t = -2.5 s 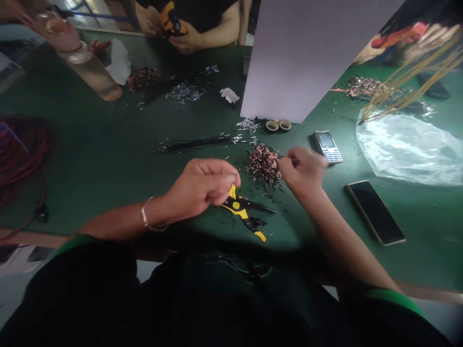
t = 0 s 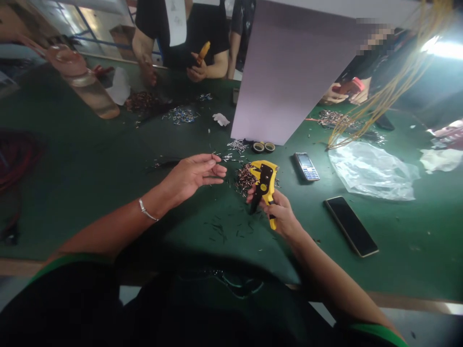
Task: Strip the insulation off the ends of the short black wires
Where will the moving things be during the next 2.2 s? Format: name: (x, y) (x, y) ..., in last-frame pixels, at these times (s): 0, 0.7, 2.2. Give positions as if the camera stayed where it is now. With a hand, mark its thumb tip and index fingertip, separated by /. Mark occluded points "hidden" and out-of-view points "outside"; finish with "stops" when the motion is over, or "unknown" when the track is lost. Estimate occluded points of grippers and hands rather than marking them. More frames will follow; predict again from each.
yellow and black wire stripper: (264, 188) (258, 185) (248, 191)
short black wire: (213, 153) (213, 159) (219, 167)
left hand: (217, 162)/(220, 161) (218, 166)/(223, 164) (225, 173)/(227, 172)
right hand: (263, 211)/(256, 190) (253, 210)/(249, 190) (245, 204)/(246, 187)

